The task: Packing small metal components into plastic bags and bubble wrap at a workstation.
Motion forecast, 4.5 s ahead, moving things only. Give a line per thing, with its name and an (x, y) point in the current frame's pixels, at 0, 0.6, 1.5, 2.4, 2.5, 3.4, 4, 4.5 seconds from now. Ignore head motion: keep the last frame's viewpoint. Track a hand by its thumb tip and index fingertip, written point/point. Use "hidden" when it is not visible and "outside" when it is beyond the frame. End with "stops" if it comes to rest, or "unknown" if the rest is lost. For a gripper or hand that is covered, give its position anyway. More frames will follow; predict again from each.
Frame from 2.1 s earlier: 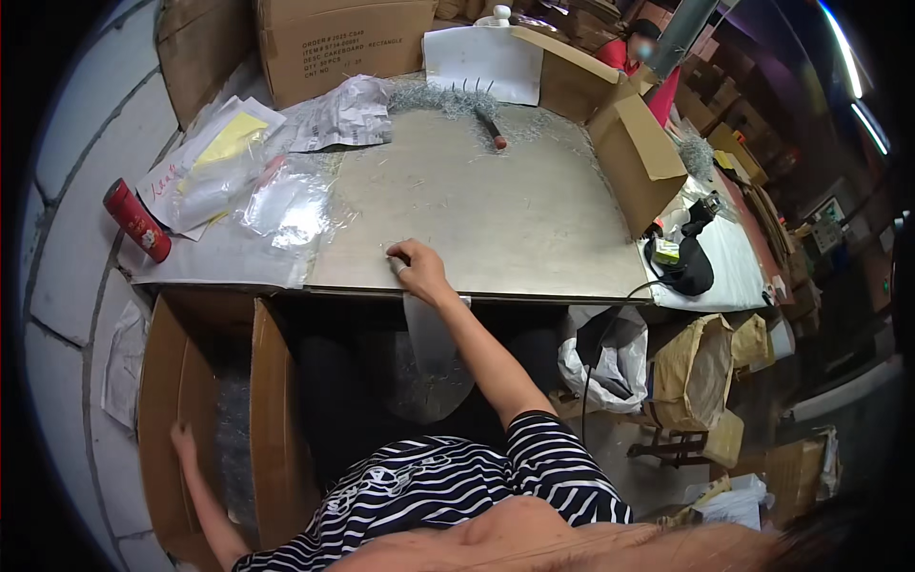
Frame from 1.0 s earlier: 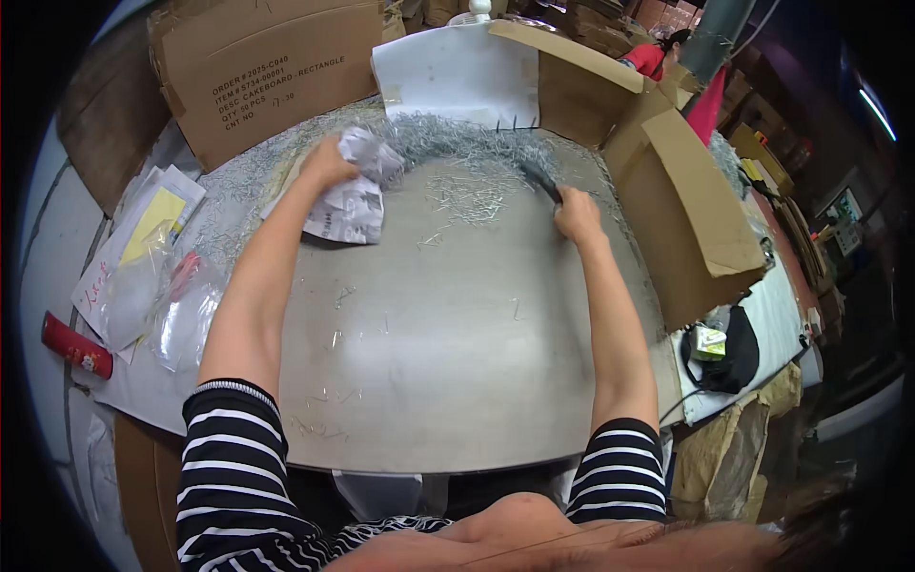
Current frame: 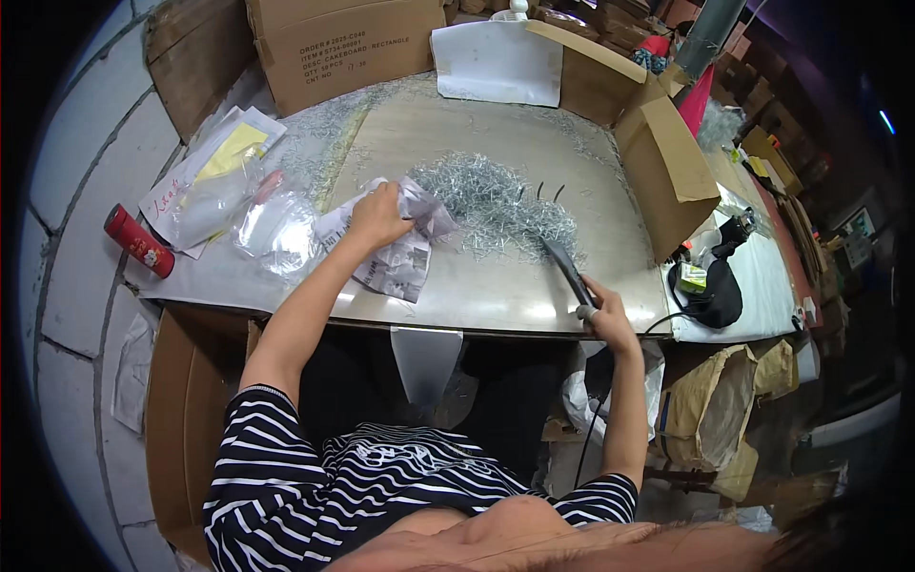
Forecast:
crumpled newspaper: (393, 246) (438, 90) (456, 47) (419, 52) (417, 37) (355, 97) (316, 122) (297, 129)
dark-handled hand rake: (560, 259) (556, 233) (568, 100) (585, 88) (596, 56) (469, 53) (420, 68) (434, 99)
tangled clump of metal hooks: (483, 200) (506, 124) (541, 44) (496, 47) (488, 26) (396, 66) (360, 95) (363, 104)
left hand: (411, 222)/(393, 185) (453, 55)/(450, 27) (437, 11)/outside (396, 26)/(405, 19) (393, 2)/outside (348, 63)/(348, 59) (315, 92)/(317, 85) (355, 130)/(361, 125)
right hand: (580, 313)/(579, 277) (566, 282)/(571, 248) (561, 160)/(576, 132) (586, 137)/(590, 119) (596, 102)/(598, 83) (485, 63)/(485, 62) (431, 86)/(432, 77) (416, 133)/(412, 121)

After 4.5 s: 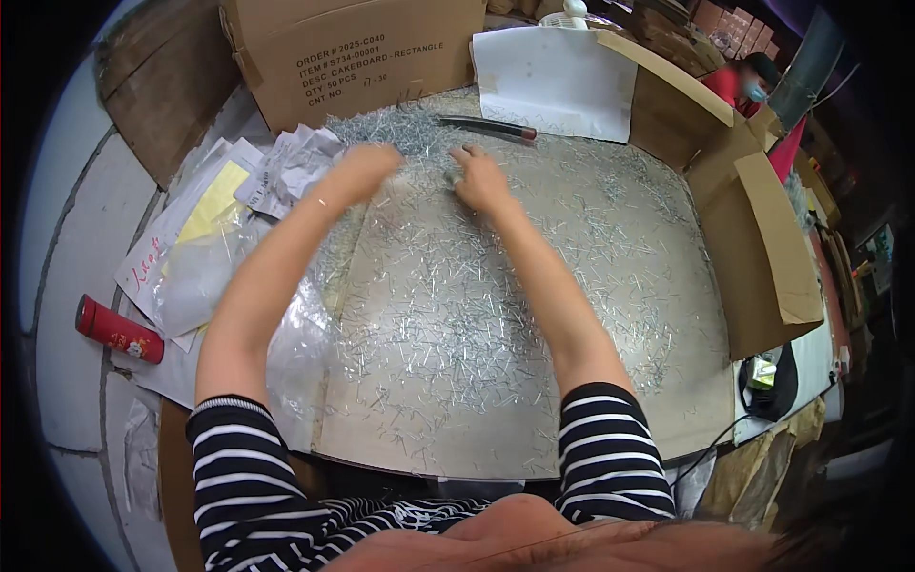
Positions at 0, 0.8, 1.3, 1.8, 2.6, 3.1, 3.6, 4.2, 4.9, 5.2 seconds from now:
left hand: (375, 176)/(383, 169) (442, 187)/(462, 178) (423, 202)/(432, 198) (434, 258)/(432, 255) (394, 398)/(389, 373) (396, 409)/(390, 383) (400, 423)/(399, 396) (379, 410)/(390, 398) (398, 550)/(398, 545) (400, 533)/(400, 532)
right hand: (457, 179)/(451, 161) (573, 128)/(564, 118) (649, 194)/(644, 185) (607, 358)/(603, 342) (545, 312)/(534, 296) (553, 224)/(552, 217) (560, 124)/(557, 117) (638, 298)/(633, 282) (587, 376)/(603, 349) (597, 387)/(612, 358)

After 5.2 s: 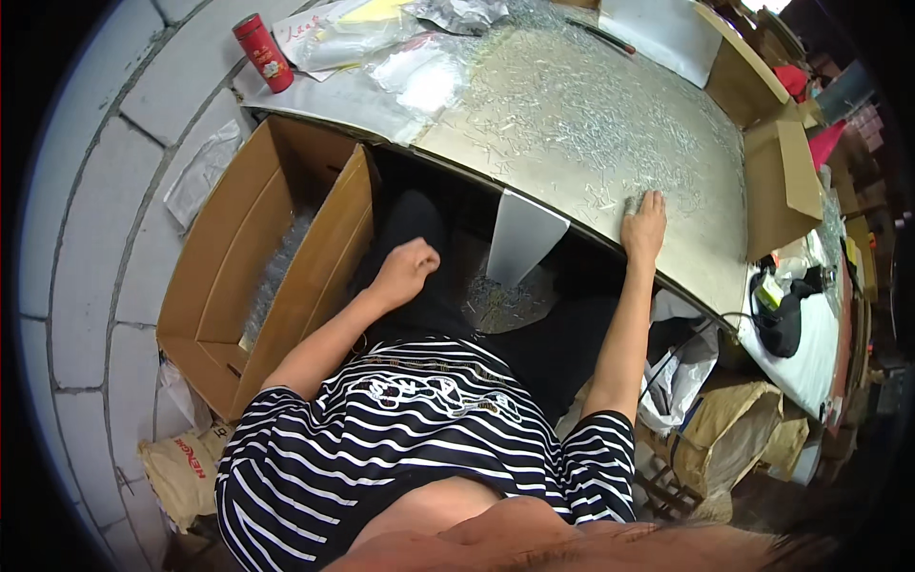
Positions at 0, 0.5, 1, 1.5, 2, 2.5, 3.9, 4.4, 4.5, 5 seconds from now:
small clear plastic bag: hidden hidden (441, 81) (455, 117) (456, 119) (388, 159) (492, 285) (499, 283) (503, 281) (504, 263)
left hand: (432, 265)/(431, 264) (475, 298)/(472, 301) (462, 122)/(457, 98) (454, 163)/(457, 152) (455, 148)/(455, 146) (391, 161)/(394, 178) (479, 274)/(479, 276) (483, 276)/(476, 272) (484, 272)/(480, 266) (501, 252)/(504, 254)
right hand: (636, 204)/(651, 188) (636, 199)/(648, 182) (633, 205)/(649, 188) (636, 212)/(650, 190) (542, 161)/(547, 150) (478, 130)/(474, 124) (497, 303)/(496, 270) (524, 288)/(525, 281) (562, 265)/(564, 257) (614, 173)/(623, 159)

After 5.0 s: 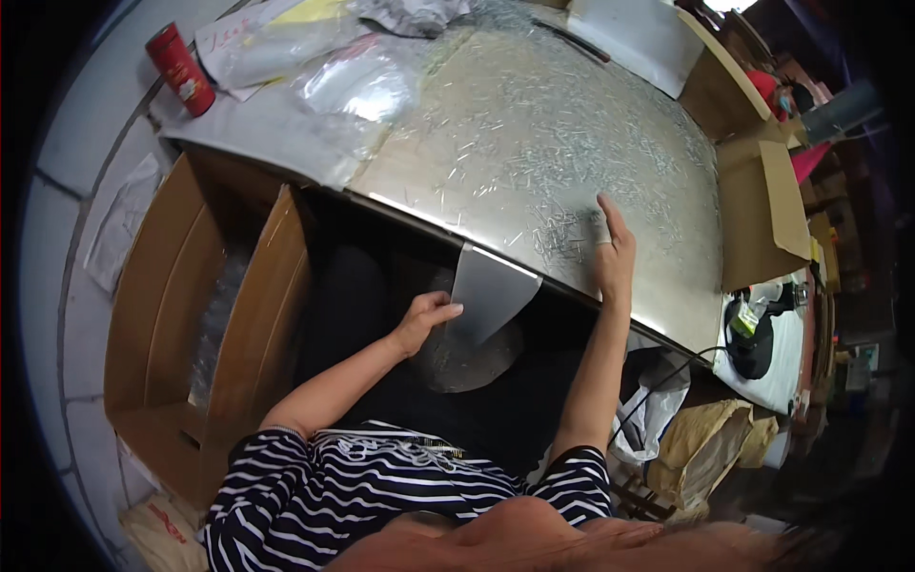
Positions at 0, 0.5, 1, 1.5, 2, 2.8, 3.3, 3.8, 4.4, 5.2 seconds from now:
small clear plastic bag: (466, 337) (459, 339) (461, 348) (455, 349) (453, 370) (704, 293) (706, 297) (709, 284) stops
left hand: (458, 309)/(461, 309) (424, 294)/(453, 330) (460, 356)/(471, 340) (441, 364)/(462, 343) (456, 345)/(467, 357) (500, 202)/(486, 160) (502, 210)/(499, 176) (380, 148)/(370, 118) (395, 169)/(392, 142) (398, 48)/(392, 29)
right hand: (589, 218)/(598, 197) (531, 310)/(531, 285) (445, 252)/(438, 222) (509, 331)/(498, 312) (476, 352)/(474, 336) (709, 298)/(714, 294) (709, 288)/(711, 280) (548, 215)/(539, 173) (555, 232)/(538, 195) (554, 234)/(537, 194)

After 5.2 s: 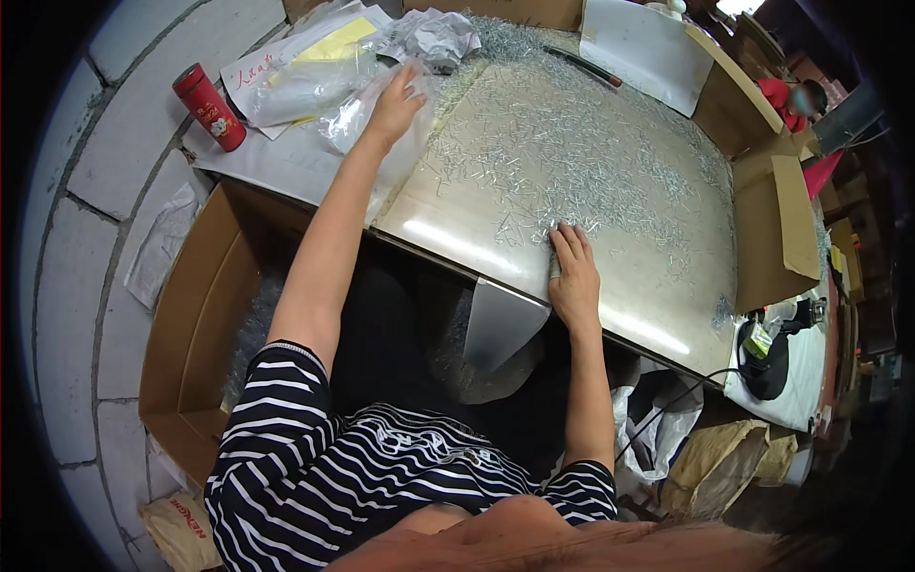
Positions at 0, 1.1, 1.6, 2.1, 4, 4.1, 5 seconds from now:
small clear plastic bag: hidden (431, 216) (404, 169) (477, 361) (480, 364) (481, 364) (470, 398)
small clear plastic bag: hidden (455, 223) (440, 188) stops
left hand: (423, 90)/(417, 69) (435, 251)/(438, 243) (407, 168)/(410, 161) (482, 338)/(482, 336) (453, 310)/(481, 346) (455, 312)/(486, 347) (474, 372)/(485, 377)
right hand: (571, 268)/(556, 231) (569, 260)/(560, 227) (551, 330)/(552, 309) (496, 336)/(498, 321) (499, 261)/(505, 229) (498, 265)/(504, 235) (502, 374)/(494, 356)

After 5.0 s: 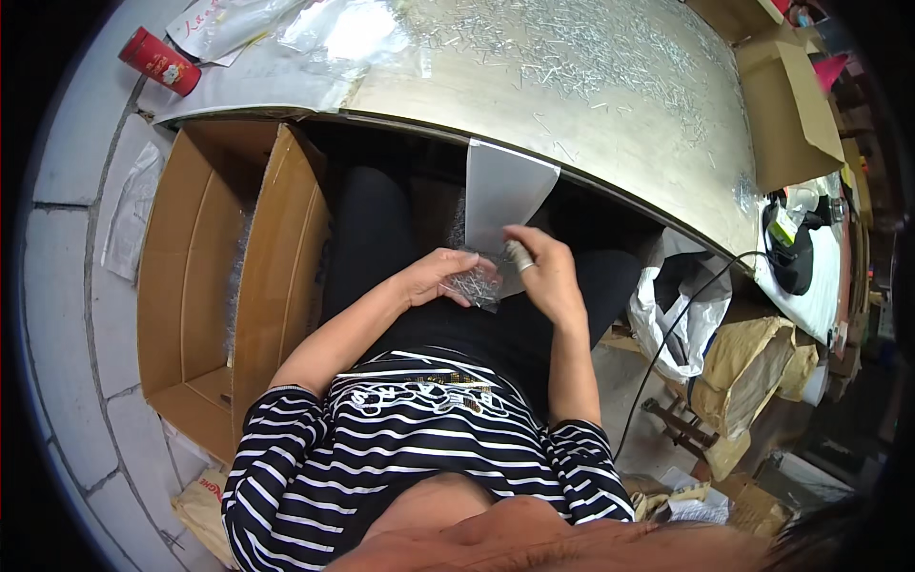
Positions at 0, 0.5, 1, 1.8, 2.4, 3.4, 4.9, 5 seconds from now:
small clear plastic bag: (476, 287) (680, 209) (739, 205) (743, 225) (750, 207) stops
small clear plastic bag: (410, 60) (410, 60) (410, 60) (410, 60) (411, 97) (487, 271) (471, 271) (474, 280)
left hand: (476, 261)/(490, 267) (452, 221)/(477, 224) (472, 236)/(489, 241) (483, 258)/(494, 258) (416, 135)/(410, 99) (465, 260)/(457, 245) (479, 276)/(486, 263) (477, 260)/(491, 270)
right hand: (509, 257)/(497, 237) (682, 211)/(680, 212) (748, 210)/(747, 208) (741, 206)/(747, 191) (594, 119)/(595, 88) (520, 256)/(515, 248) (495, 257)/(484, 236) (505, 250)/(497, 233)

